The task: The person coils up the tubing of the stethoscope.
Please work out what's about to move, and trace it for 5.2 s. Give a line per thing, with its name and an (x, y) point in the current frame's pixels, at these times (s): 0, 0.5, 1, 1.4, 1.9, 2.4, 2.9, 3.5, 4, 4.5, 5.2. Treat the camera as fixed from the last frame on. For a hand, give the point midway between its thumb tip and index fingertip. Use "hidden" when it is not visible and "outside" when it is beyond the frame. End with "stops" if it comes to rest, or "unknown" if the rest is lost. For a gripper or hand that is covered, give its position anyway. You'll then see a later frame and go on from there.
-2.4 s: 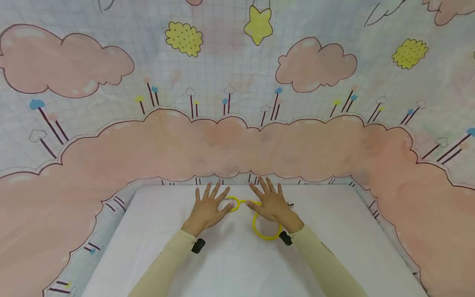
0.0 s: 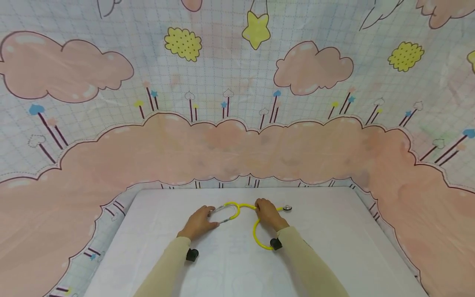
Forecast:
yellow stethoscope: (249, 212) (248, 211) (248, 210) (249, 209) (251, 209) (250, 207) (248, 200) (243, 197) stops
left hand: (213, 217) (213, 219) (214, 218) (211, 218) (217, 217) (218, 211) (219, 204) (218, 199) (219, 197) (221, 195) (220, 192)
right hand: (251, 209) (250, 206) (248, 204) (250, 203) (253, 204) (252, 203) (253, 199) (252, 192) (253, 188) (244, 200) (241, 203)

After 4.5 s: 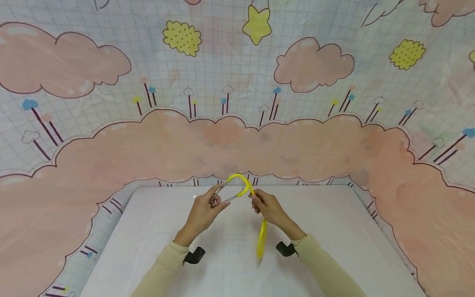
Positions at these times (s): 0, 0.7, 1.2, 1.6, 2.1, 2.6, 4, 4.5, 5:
yellow stethoscope: (246, 191) (247, 193) (240, 180) (230, 172) (238, 180) (245, 190) (258, 216) (257, 211) (255, 208)
left hand: (222, 193) (221, 190) (214, 179) (206, 176) (215, 183) (223, 192) (237, 219) (235, 215) (236, 210)
right hand: (244, 198) (242, 201) (237, 200) (239, 213) (242, 220) (244, 214) (250, 198) (252, 200) (254, 204)

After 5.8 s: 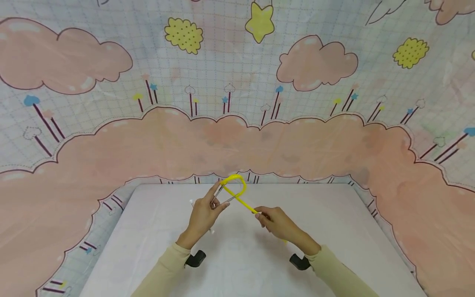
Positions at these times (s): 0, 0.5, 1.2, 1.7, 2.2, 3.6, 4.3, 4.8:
yellow stethoscope: (236, 191) (230, 188) (238, 196) (246, 209) (255, 222) (247, 204) (235, 191) (231, 189)
left hand: (221, 192) (214, 189) (224, 197) (232, 210) (241, 222) (236, 206) (224, 196) (220, 193)
right hand: (249, 215) (251, 216) (251, 209) (252, 209) (249, 209) (248, 205) (248, 211) (247, 219)

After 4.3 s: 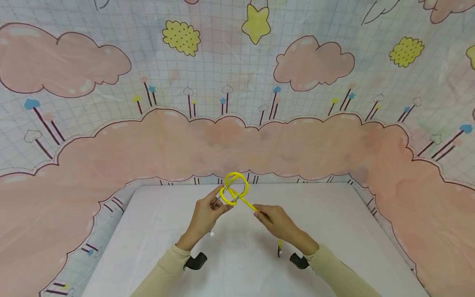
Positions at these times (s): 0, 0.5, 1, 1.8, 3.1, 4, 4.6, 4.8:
yellow stethoscope: (235, 191) (230, 188) (231, 190) (238, 200) (251, 222) (250, 214) (241, 203) (239, 201)
left hand: (223, 196) (219, 193) (220, 193) (227, 204) (239, 225) (239, 216) (230, 206) (228, 204)
right hand: (247, 211) (246, 219) (246, 221) (250, 215) (251, 207) (245, 200) (239, 206) (240, 209)

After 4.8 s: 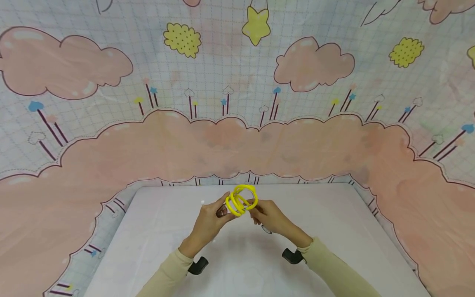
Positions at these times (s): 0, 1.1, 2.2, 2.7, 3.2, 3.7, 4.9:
yellow stethoscope: (240, 201) (233, 194) (240, 200) (242, 202) (245, 206) stops
right hand: (241, 209) (241, 217) (243, 209) (244, 198) (243, 197) (239, 202) (245, 199)

